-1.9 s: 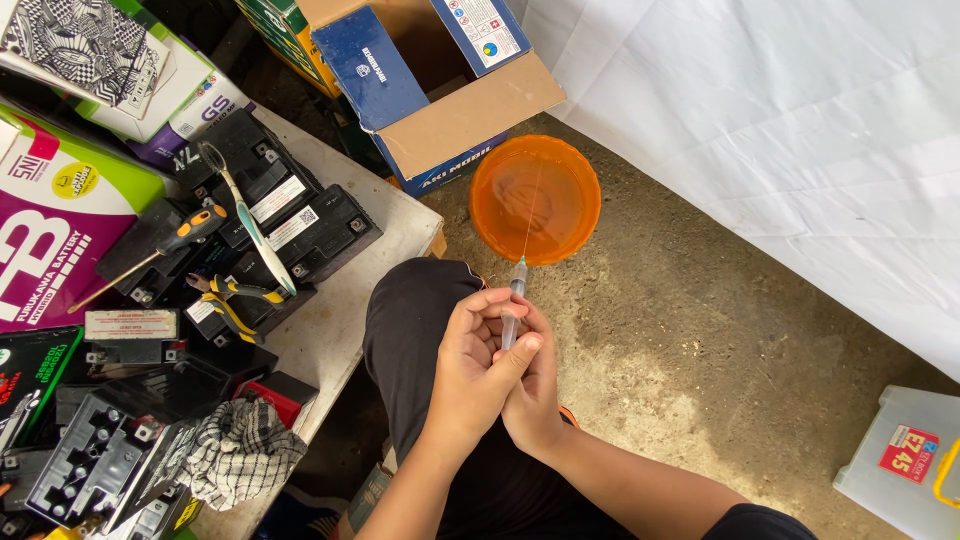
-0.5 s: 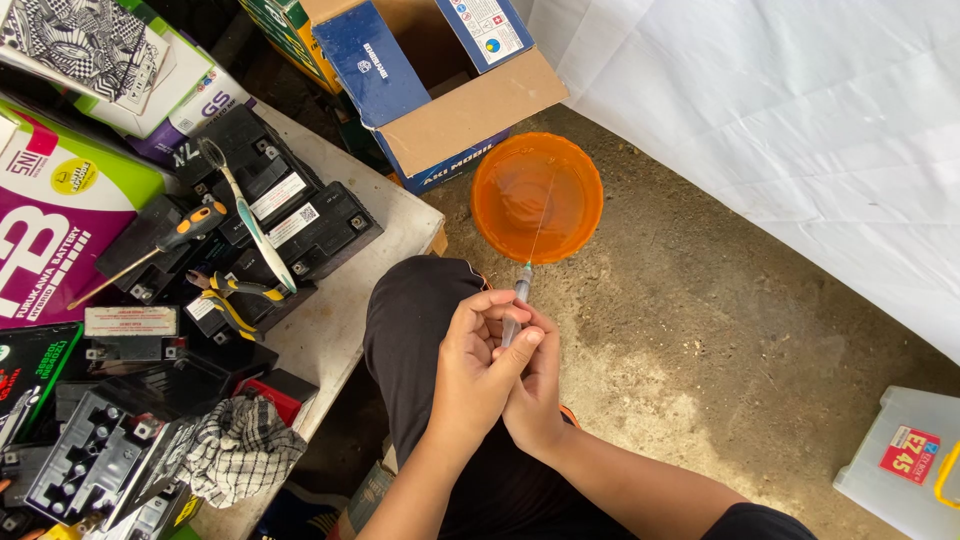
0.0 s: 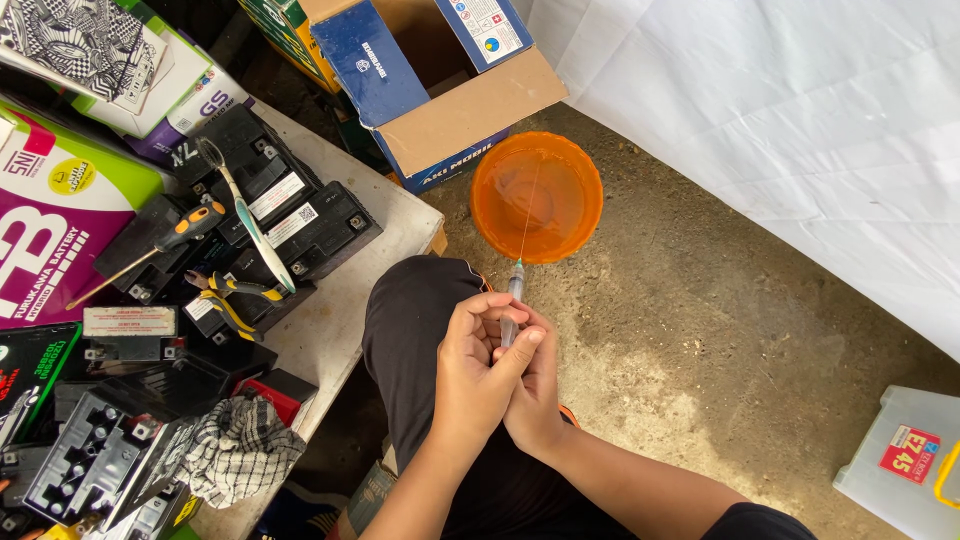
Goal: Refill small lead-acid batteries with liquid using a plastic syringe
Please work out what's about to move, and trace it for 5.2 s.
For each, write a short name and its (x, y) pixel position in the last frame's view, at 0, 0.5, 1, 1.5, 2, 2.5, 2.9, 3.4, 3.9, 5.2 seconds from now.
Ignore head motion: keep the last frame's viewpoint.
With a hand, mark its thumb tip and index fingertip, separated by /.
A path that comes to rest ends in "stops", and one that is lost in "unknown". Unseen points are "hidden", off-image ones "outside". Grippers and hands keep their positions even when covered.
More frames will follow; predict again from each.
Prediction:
left hand: (535, 339)/(511, 301) (538, 336)/(510, 302) (541, 334)/(509, 301) (540, 334)/(509, 301) (540, 332)/(510, 304) (540, 331)/(510, 305) (540, 331)/(511, 304) (540, 330)/(512, 305) (539, 333)/(514, 312) (520, 370)/(513, 342)

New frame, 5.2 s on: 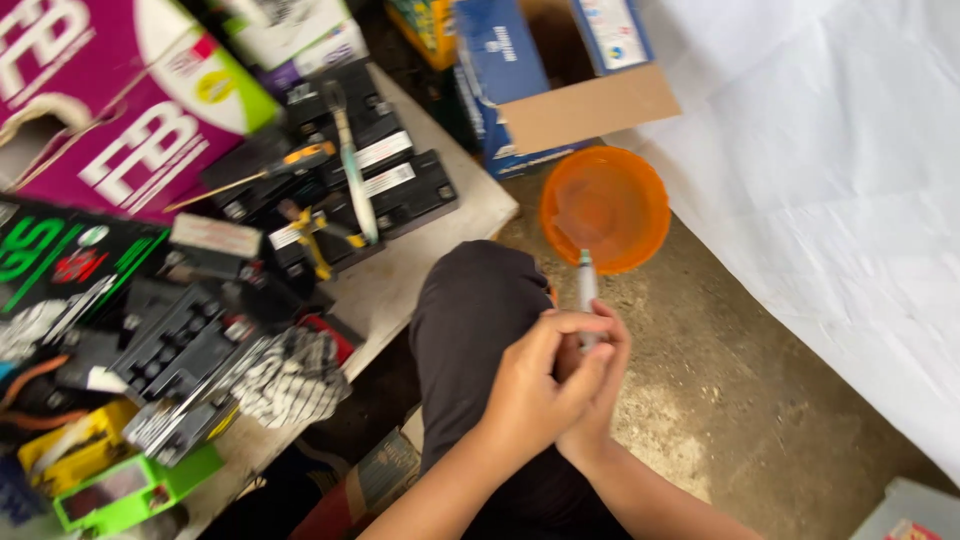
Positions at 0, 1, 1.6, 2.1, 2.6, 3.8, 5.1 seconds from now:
clear plastic syringe with green needle hub: (588, 293) (361, 262) (14, 226) (77, 253) (69, 276) (105, 317) (115, 317)
left hand: (599, 358)/(599, 329) (335, 460)/(318, 441) (210, 405)/(85, 364) (233, 408)/(148, 350) (235, 406)/(149, 349) (144, 353)/(146, 319) (162, 347)/(147, 309)
right hand: (570, 349)/(589, 308) (408, 307)/(384, 231) outside (31, 202)/(13, 161) (40, 243)/(29, 212) (56, 310)/(48, 296) (77, 313)/(48, 297)

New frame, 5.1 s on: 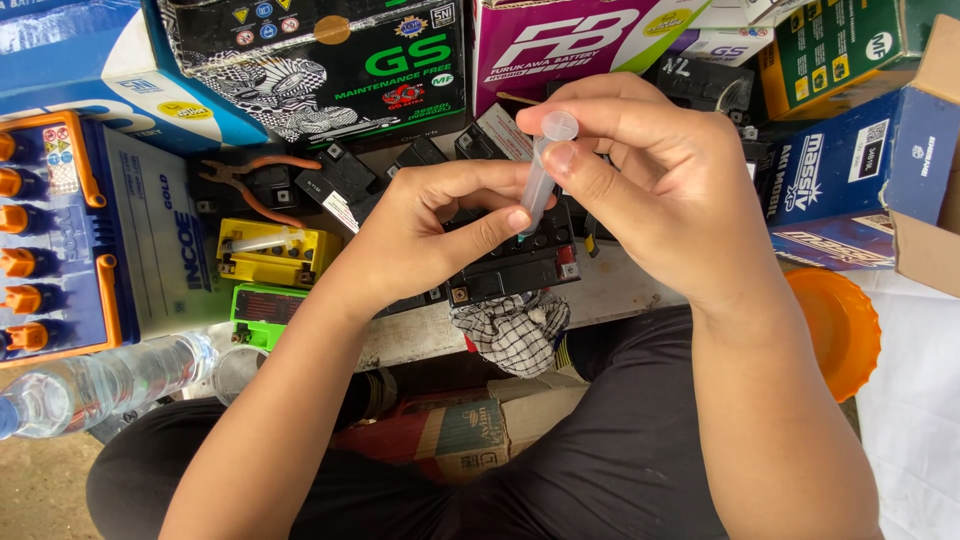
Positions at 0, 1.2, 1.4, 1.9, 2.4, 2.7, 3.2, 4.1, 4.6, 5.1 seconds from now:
clear plastic syringe with green needle hub: (540, 180) (540, 170) (539, 168) (539, 165) (540, 163) stops
right hand: (556, 163)/(535, 125) (547, 127)/(539, 100) (545, 124)/(538, 96) (542, 121)/(533, 94) (543, 116)/(535, 88) (543, 114)/(535, 86) (543, 111)/(536, 82) (544, 108)/(538, 82) stops

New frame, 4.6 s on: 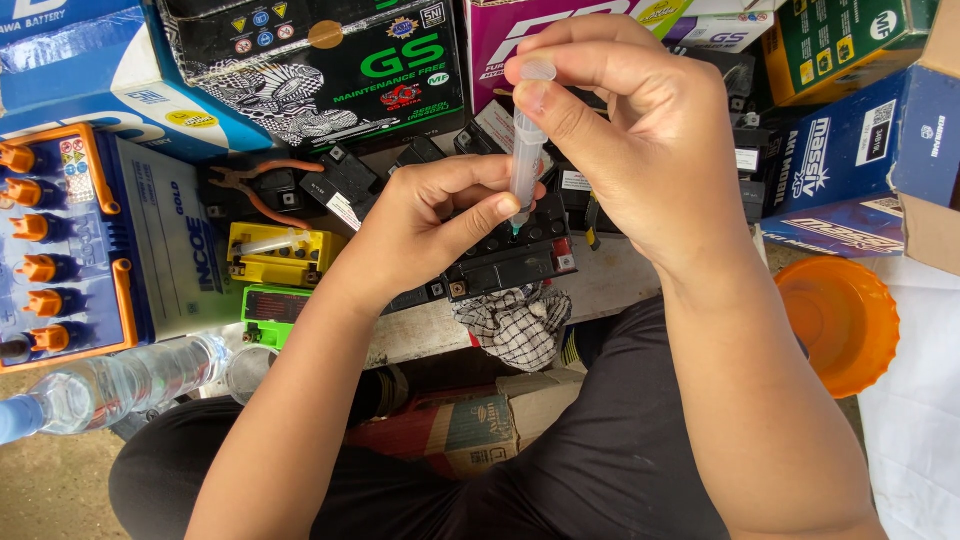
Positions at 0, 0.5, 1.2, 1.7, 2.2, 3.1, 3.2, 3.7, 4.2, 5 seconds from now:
right hand: (526, 101)/(519, 76) (526, 98)/(520, 72) (526, 95)/(521, 69) (527, 90)/(520, 64) (526, 91)/(520, 63) (523, 86)/(517, 56) (523, 85)/(517, 56) (522, 90)/(516, 59) (519, 84)/(512, 55) (519, 82)/(516, 51)

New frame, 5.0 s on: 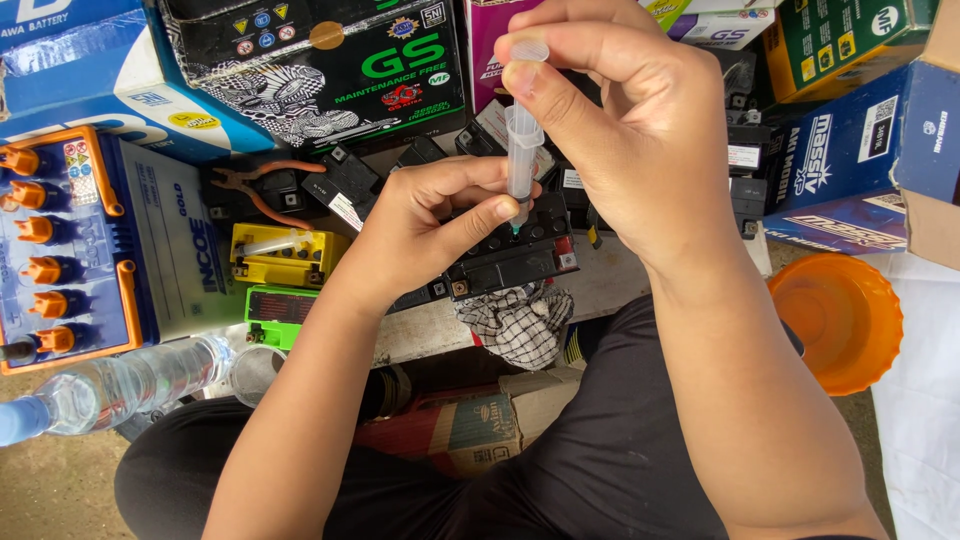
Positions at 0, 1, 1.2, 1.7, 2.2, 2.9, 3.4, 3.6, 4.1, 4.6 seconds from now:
clear plastic syringe with green needle hub: (522, 141) (527, 138) (527, 137) (527, 134) (528, 132) stops
right hand: (513, 79)/(510, 48) (521, 72)/(516, 41) (519, 71)/(518, 38) (521, 63)/(518, 28) (527, 56)/(519, 17) (530, 48)/(521, 5) (533, 42)/outside (532, 36)/outside (537, 21)/outside (538, 41)/(532, 3)

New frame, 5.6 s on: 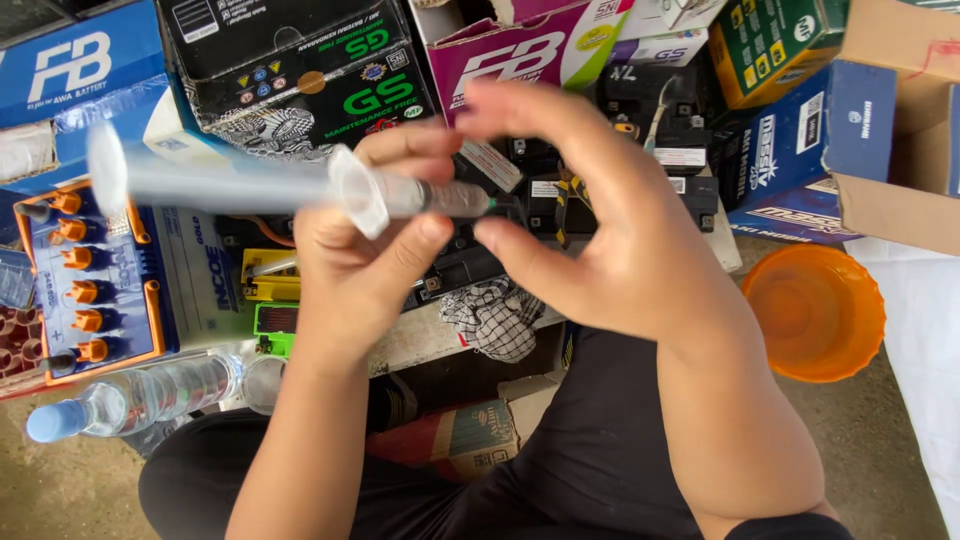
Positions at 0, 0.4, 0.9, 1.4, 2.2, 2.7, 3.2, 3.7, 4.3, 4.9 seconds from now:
clear plastic syringe with green needle hub: (322, 186) (595, 438) (739, 425) (824, 426) (853, 427) (829, 411) (819, 408) (806, 407) (806, 404) (821, 405)
left hand: (452, 229)/(450, 175) (614, 367)/(646, 345) (735, 382)/(783, 387) (857, 419)/(872, 389) (890, 485)/(885, 392) (842, 481)/(862, 385) (841, 470)/(848, 388) (831, 479)/(841, 399) (829, 471)/(839, 404) (829, 443)/(826, 379)
right hand: (491, 236)/(487, 96) (630, 338)/(655, 317) (784, 391)/(808, 396) (822, 392)/(858, 415) (836, 377)/(873, 399) (778, 390)/(827, 369) (754, 393)/(800, 371) (754, 393)/(782, 369) (752, 390)/(783, 369) (784, 397)/(813, 374)

